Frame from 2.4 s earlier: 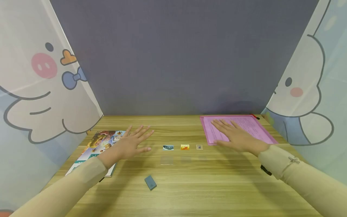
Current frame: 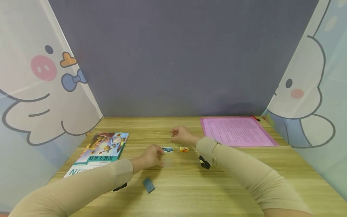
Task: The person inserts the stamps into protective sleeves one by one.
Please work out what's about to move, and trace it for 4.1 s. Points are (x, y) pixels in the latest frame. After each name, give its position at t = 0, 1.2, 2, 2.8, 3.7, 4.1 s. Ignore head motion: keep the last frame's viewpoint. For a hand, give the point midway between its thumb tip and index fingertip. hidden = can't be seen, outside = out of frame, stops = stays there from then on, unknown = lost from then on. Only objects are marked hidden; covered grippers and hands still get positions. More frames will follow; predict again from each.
blue-green stamp: (168, 149) (166, 149) (167, 144) (174, 129) (185, 120) (189, 112)
clear plastic sleeve: (168, 163) (166, 162) (165, 158) (166, 147) (164, 123) (168, 121)
left hand: (162, 165) (162, 168) (163, 167) (163, 153) (162, 127) (167, 121)
right hand: (169, 139) (166, 153) (166, 148) (174, 129) (186, 120) (192, 111)

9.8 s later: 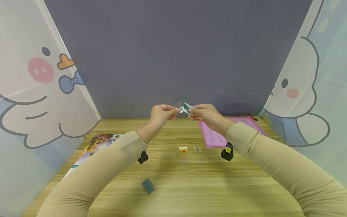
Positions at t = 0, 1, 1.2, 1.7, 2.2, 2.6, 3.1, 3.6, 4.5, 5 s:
clear plastic sleeve: (177, 108) (177, 108) (178, 109) (179, 109) (180, 109) (180, 109) (180, 110) (181, 112) (184, 112) (185, 111)
left hand: (178, 110) (178, 109) (179, 110) (179, 111) (179, 112) (179, 112) (179, 113) (180, 115) (183, 114) (184, 113)

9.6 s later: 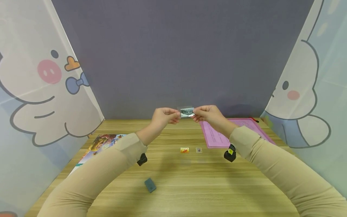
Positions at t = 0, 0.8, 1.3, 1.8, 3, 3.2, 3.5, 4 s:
blue-green stamp: (187, 112) (188, 113) (189, 113) (187, 112) (186, 114) (185, 115) (185, 116) (182, 119)
clear plastic sleeve: (186, 112) (187, 112) (188, 112) (186, 112) (186, 113) (185, 115) (185, 116) (182, 118)
left hand: (180, 114) (181, 114) (182, 114) (180, 114) (180, 115) (179, 116) (179, 118) (175, 120)
right hand: (193, 112) (194, 113) (194, 114) (192, 114) (192, 113) (192, 114) (191, 115) (188, 118)

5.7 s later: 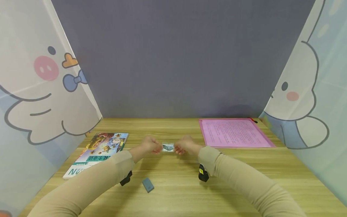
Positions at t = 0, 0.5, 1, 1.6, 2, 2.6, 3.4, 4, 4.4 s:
blue-green stamp: (168, 148) (166, 152) (166, 154) stops
clear plastic sleeve: (168, 148) (166, 152) (166, 154) stops
left hand: (161, 152) (160, 155) (159, 157) (159, 158) (159, 158) (160, 153) (179, 163) (182, 171) (182, 173)
right hand: (172, 150) (171, 155) (171, 157) (171, 157) (171, 157) (172, 152) (184, 144) (184, 153) (185, 153)

